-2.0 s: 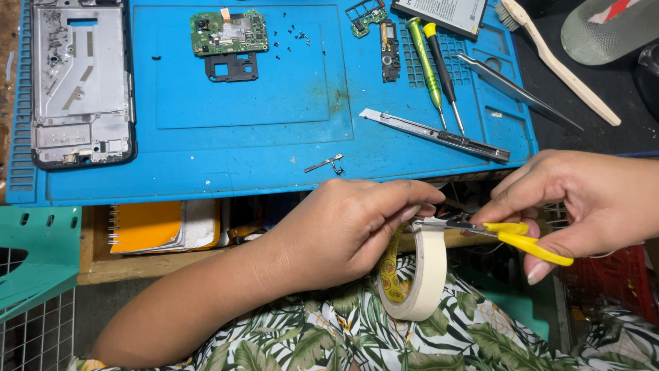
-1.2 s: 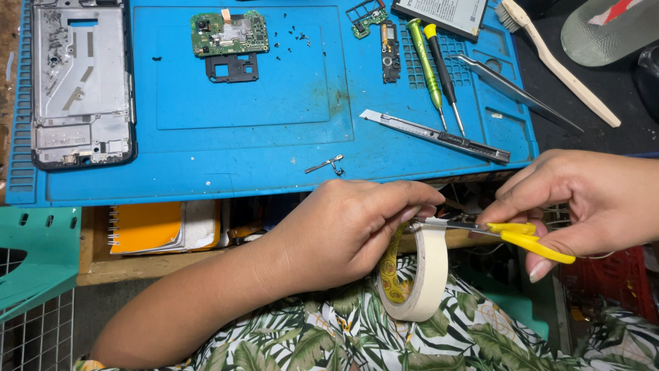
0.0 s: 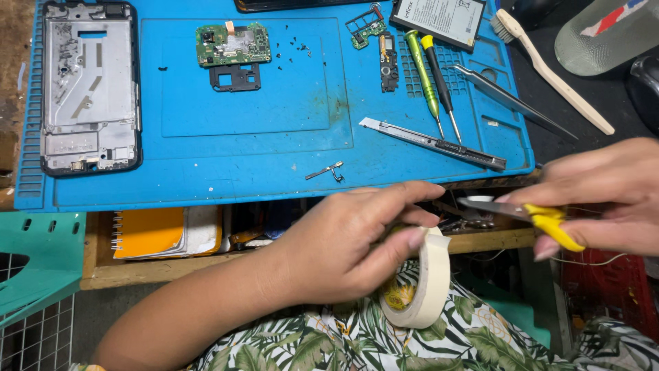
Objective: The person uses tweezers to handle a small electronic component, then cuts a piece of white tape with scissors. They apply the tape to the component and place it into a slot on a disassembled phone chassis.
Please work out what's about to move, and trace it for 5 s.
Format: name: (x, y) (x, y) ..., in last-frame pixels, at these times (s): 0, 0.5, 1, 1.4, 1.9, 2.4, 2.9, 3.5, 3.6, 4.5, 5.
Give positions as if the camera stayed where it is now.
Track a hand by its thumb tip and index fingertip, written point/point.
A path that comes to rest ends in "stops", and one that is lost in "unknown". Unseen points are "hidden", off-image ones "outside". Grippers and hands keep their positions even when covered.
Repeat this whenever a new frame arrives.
roll of white masking tape: (417, 278) (450, 269) (403, 210) (395, 217) stops
yellow-handled scissors: (528, 214) (574, 178) (566, 167) (516, 144) (478, 141) (387, 112) (379, 113) (380, 108) (380, 106) (454, 226) (459, 238)
small strip of white tape: (479, 199) (519, 165) (517, 146) (469, 116) (427, 120) (322, 110) (313, 117) (318, 111) (318, 107) (305, 105) (304, 96)
left hand: (419, 240)/(435, 194) (443, 322)/(470, 215) (428, 273)/(462, 247) (364, 232)/(366, 213) (273, 157)/(273, 143) (297, 123)/(295, 107) (289, 119)/(292, 112) (294, 119)/(298, 109) (294, 118)/(298, 111) (289, 106)/(285, 99) (286, 97)/(283, 93)
right hand: (553, 238)/(510, 201) (593, 193)/(568, 156) (581, 186)/(567, 137) (538, 171)/(522, 115) (505, 165)/(481, 113) (423, 133)/(387, 97) (418, 135)/(381, 97) (418, 132)/(384, 93) (418, 131)/(385, 89) (481, 253)/(471, 234) (486, 241)/(458, 229)

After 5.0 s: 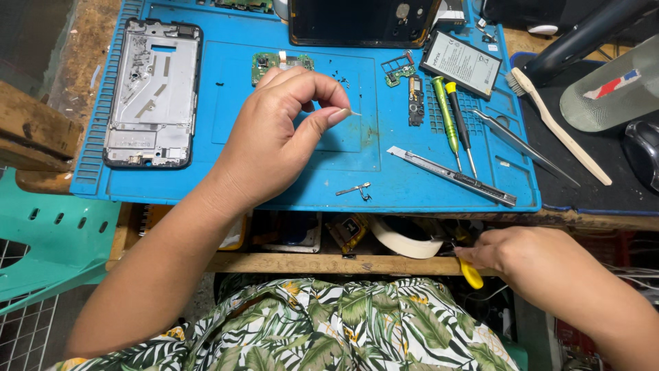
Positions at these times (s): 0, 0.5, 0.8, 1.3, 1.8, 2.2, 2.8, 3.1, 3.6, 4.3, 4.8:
yellow-handled scissors: (465, 264) (456, 235) stops
small strip of white tape: (354, 113) (394, 35) (393, 6) (403, 6) (364, 110) (357, 124) (356, 126) (358, 129) stops
curved metal tweezers: (525, 147) (525, 147) (525, 147) (525, 147) (525, 147) (525, 147) (525, 147) (506, 131) (531, 103) (397, 132) (390, 134)
left hand: (340, 113)/(336, 109) (381, 54)/(394, 51) (381, 27)/(393, 19) (389, 32)/(403, 21) (344, 108)/(343, 103) (337, 125)/(339, 118) (339, 127)/(340, 120) (339, 129)/(340, 125) stops
right hand: (492, 268)/(465, 255) (475, 168)/(445, 142) (387, 150)/(389, 138) (397, 138)/(396, 142) (522, 250)/(519, 236) (550, 242)/(534, 224) (561, 170)/(577, 161) (511, 144)/(526, 122) (540, 124)/(538, 113) (438, 141)/(430, 129) (430, 146)/(422, 134)

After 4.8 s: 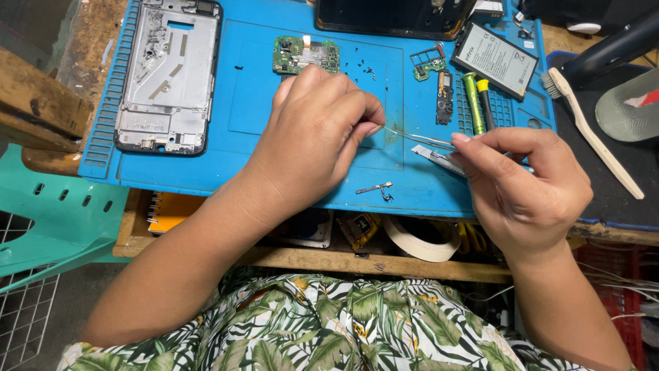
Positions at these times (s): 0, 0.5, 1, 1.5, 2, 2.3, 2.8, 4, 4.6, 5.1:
small strip of white tape: (391, 130) (394, 132) (397, 183) (392, 184) (389, 185) (387, 187) stops
curved metal tweezers: (448, 145) (453, 143) (450, 187) (444, 188) (440, 189) (438, 190) stops
small flex cable component: (378, 189) (378, 189) (381, 193) (383, 199) stops
left hand: (370, 129)/(371, 125) (371, 131)/(375, 120) (368, 214)/(368, 184) (367, 224)/(368, 185) (366, 223)/(367, 186) (365, 221)/(367, 186) (360, 216)/(365, 186) stops
right hand: (466, 150)/(462, 138) (471, 151)/(471, 136) (460, 193)/(461, 171) (452, 191)/(455, 173) (448, 193)/(450, 176) (446, 195)/(449, 178) stops

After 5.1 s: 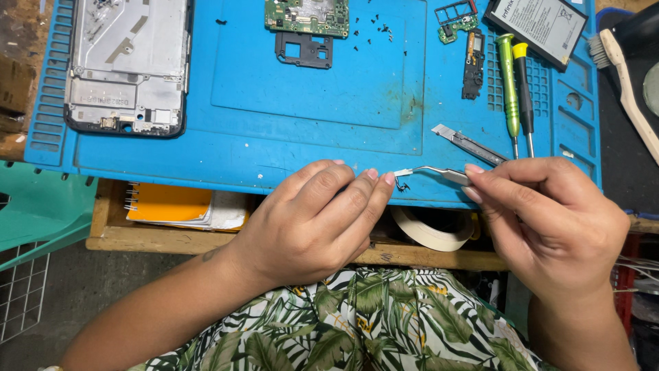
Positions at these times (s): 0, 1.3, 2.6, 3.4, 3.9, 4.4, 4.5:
curved metal tweezers: (461, 179) (469, 173) (451, 234) (444, 226) (452, 227) stops
right hand: (475, 185)/(481, 170) (481, 180)/(488, 160) (438, 214)/(415, 172) (437, 214)/(407, 171) (439, 206)/(416, 162) (443, 204)/(424, 161) (443, 211)/(422, 167)

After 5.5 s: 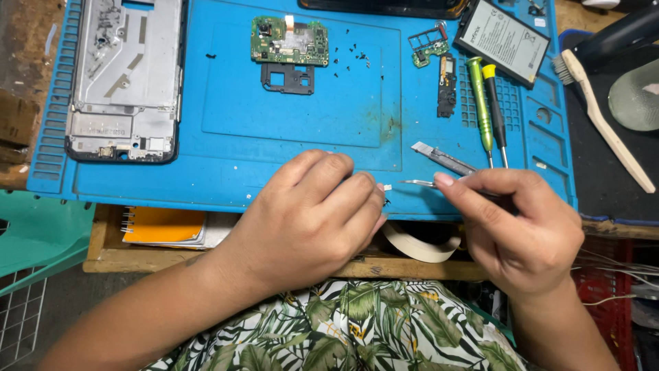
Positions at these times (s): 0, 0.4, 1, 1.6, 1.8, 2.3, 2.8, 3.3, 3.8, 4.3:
curved metal tweezers: (438, 184) (454, 172) (440, 190) (450, 189) (449, 190) (449, 190) (432, 193) (423, 198) stops
metal utility knife: (453, 164) (470, 142) (481, 147) (490, 162) stops
left hand: (379, 216)/(371, 192) (368, 221)/(376, 192) (375, 220)/(380, 196) (371, 221)/(360, 215) (374, 218)/(372, 198) (357, 228)/(375, 196) (361, 229)/(373, 195) (351, 226)/(369, 196) (353, 225)/(370, 197) (360, 230)/(369, 198)
right hand: (469, 200)/(448, 176) (470, 183)/(450, 160) (451, 197)/(443, 176) (453, 192)/(454, 175) (452, 193)/(454, 174) (460, 191)/(459, 174) (456, 207)/(438, 186) (448, 206)/(429, 189) (440, 203)/(427, 192) (442, 203)/(427, 192)

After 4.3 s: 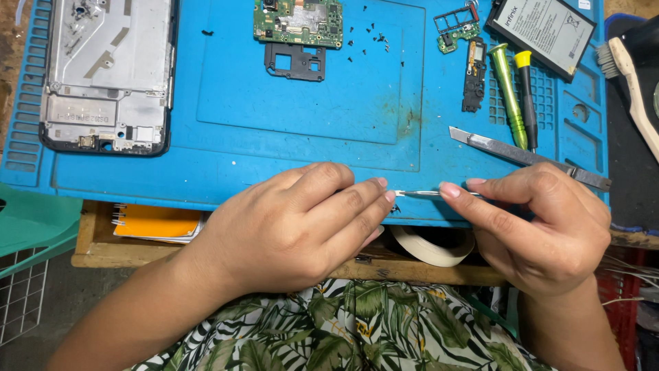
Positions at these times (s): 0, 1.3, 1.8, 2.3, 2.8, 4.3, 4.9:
left hand: (373, 228)/(385, 192) (356, 224)/(383, 190) (356, 224)/(382, 190) (357, 226)/(383, 192) (360, 225)/(381, 193) (358, 225)/(378, 190) (358, 231)/(382, 192)
right hand: (463, 198)/(450, 187) (454, 196)/(447, 189) (456, 195)/(447, 187) (469, 191)/(458, 183) (463, 206)/(449, 193) (447, 199)/(446, 196) (458, 203)/(440, 191)

